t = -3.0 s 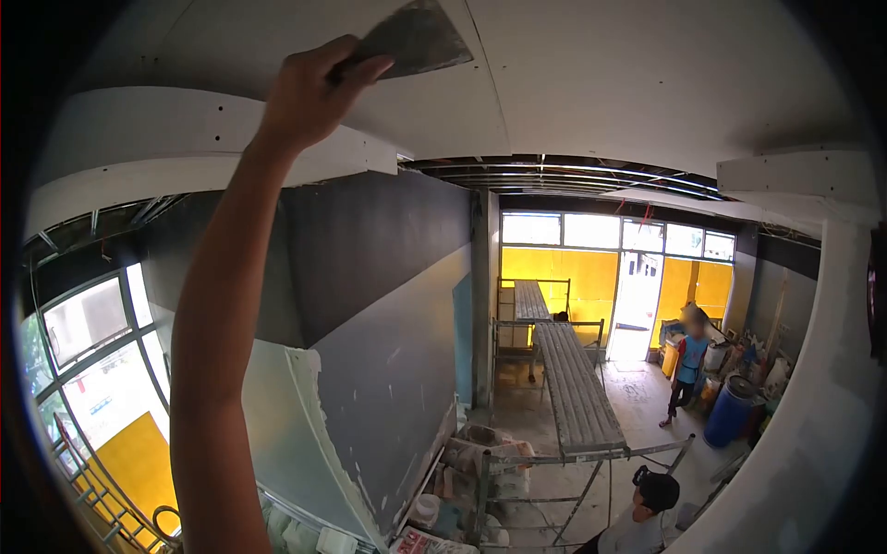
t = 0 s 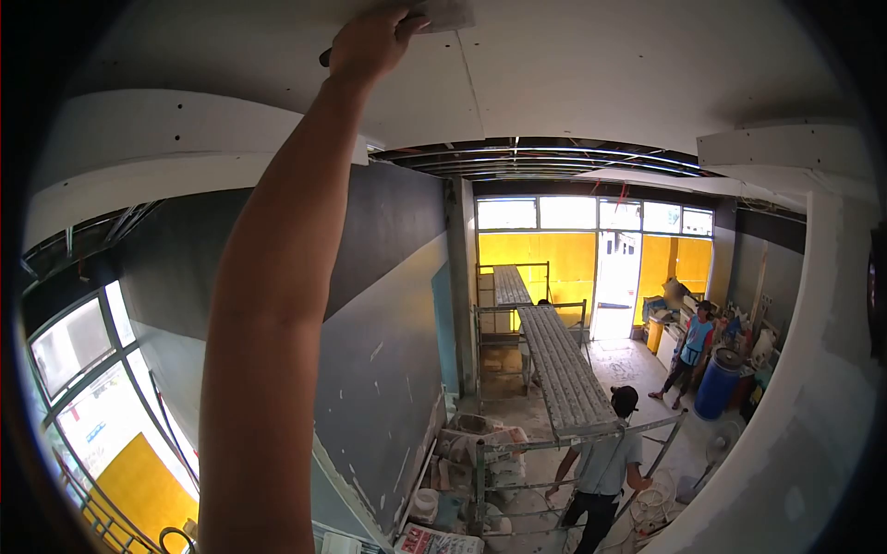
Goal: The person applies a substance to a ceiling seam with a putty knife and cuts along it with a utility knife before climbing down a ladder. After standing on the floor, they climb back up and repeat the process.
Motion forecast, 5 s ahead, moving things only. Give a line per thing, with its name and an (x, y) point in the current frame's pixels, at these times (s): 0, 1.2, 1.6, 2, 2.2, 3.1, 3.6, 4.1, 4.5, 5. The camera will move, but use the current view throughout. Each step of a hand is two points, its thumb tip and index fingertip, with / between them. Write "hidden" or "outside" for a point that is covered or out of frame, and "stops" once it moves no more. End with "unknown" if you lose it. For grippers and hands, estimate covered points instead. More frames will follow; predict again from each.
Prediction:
gray utility knife: hidden hidden hidden hidden (550, 534) (510, 32) (496, 33) (495, 31) (493, 33) (489, 37)

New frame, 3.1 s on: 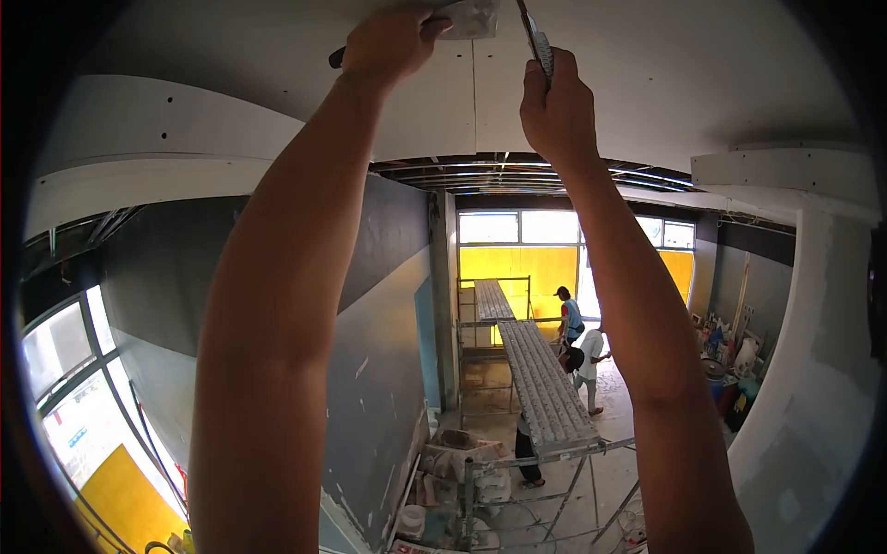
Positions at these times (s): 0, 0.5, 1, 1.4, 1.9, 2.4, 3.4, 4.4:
wide putty knife with black handle: (437, 24) (435, 27) (435, 28) (435, 29) (440, 39) (437, 21) (436, 31) (372, 60)
gray utility knife: (539, 48) (523, 48) (523, 45) (519, 47) (513, 51) (524, 158) (513, 51) (530, 377)
left hand: (451, 20)/(420, 27) (447, 20)/(425, 19) (449, 22)/(425, 20) (448, 21)/(424, 23) (450, 23)/(429, 23) (451, 18)/(422, 22) (446, 21)/(422, 25) (381, 53)/(364, 56)
right hand: (531, 65)/(543, 65) (513, 64)/(526, 65) (509, 62)/(526, 60) (507, 66)/(523, 65) (496, 64)/(513, 64) (519, 176)/(532, 173) (498, 66)/(515, 64) (528, 375)/(537, 366)

